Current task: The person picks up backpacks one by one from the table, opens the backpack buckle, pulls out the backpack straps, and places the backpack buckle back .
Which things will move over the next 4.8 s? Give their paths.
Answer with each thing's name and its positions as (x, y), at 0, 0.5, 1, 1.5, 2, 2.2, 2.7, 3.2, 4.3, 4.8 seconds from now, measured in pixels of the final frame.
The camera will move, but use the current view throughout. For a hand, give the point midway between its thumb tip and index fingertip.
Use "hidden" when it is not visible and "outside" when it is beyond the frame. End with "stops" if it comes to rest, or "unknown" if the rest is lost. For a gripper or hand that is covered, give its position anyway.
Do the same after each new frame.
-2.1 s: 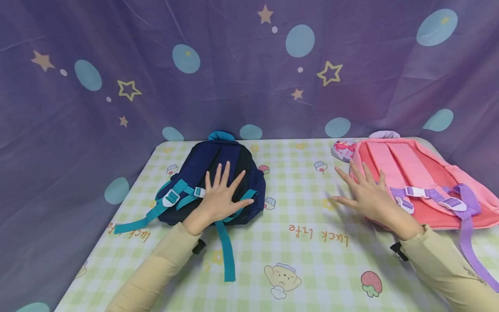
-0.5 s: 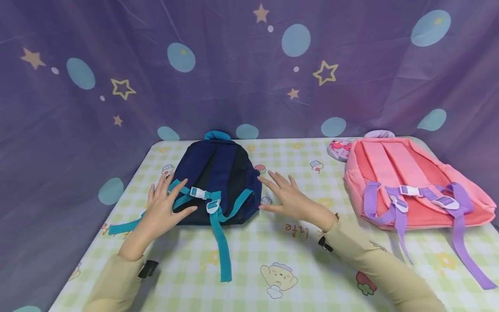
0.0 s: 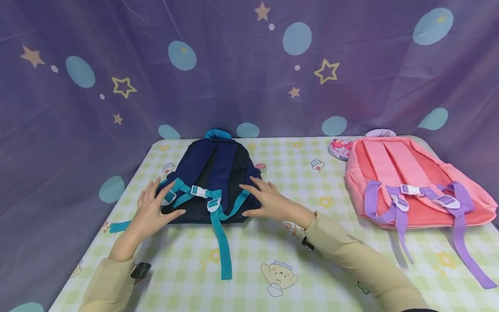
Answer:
navy backpack with teal straps: (212, 179) (212, 179) (214, 179) (222, 180) (230, 181) (234, 182) (246, 182) (256, 182) (283, 183) (289, 183)
left hand: (174, 196) (170, 200) (173, 205) (184, 206) (193, 208) (198, 208) (213, 209) (224, 209) (255, 211) (261, 211)
right hand: (236, 200) (230, 206) (232, 210) (242, 210) (252, 211) (257, 212) (272, 214) (284, 214) (316, 216) (322, 216)

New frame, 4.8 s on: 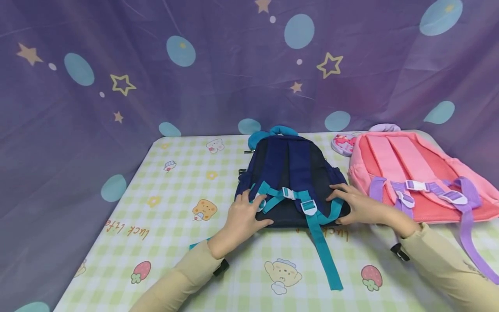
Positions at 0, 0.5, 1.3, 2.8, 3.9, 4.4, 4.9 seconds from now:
left hand: (264, 208) (261, 197) (281, 191) (279, 192) (280, 193) (278, 192) (272, 186)
right hand: (326, 213) (319, 203) (293, 194) (283, 195) (288, 195) stops

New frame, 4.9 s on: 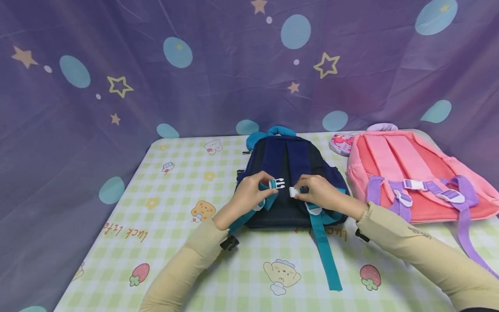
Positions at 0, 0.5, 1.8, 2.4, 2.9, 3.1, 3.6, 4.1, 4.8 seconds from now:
right hand: (289, 194) (287, 196) (281, 184) (273, 183) (274, 186) stops

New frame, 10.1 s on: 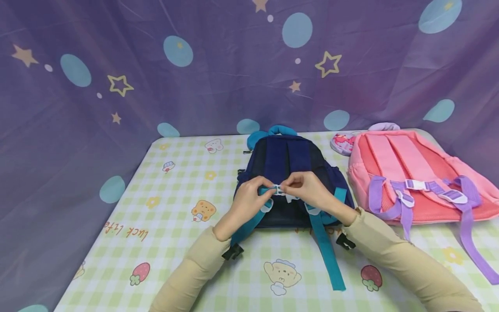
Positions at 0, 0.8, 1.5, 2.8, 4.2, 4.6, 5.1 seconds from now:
left hand: (269, 190) (269, 194) (272, 194) (269, 195) (277, 208) (277, 196) (281, 194)
right hand: (277, 189) (281, 189) (279, 192) (288, 191) (290, 196) stops

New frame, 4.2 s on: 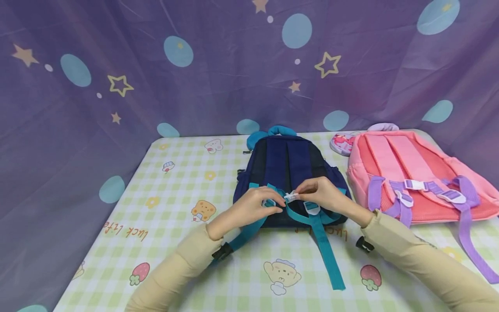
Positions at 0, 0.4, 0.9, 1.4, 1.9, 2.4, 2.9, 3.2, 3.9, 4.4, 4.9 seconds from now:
left hand: (277, 208) (276, 196) (280, 194) (280, 197) (278, 192) (275, 186) (271, 182) stops
right hand: (290, 196) (291, 198) (291, 197) (291, 198) (289, 201) (290, 201) (291, 201) (292, 202) (295, 207) stops

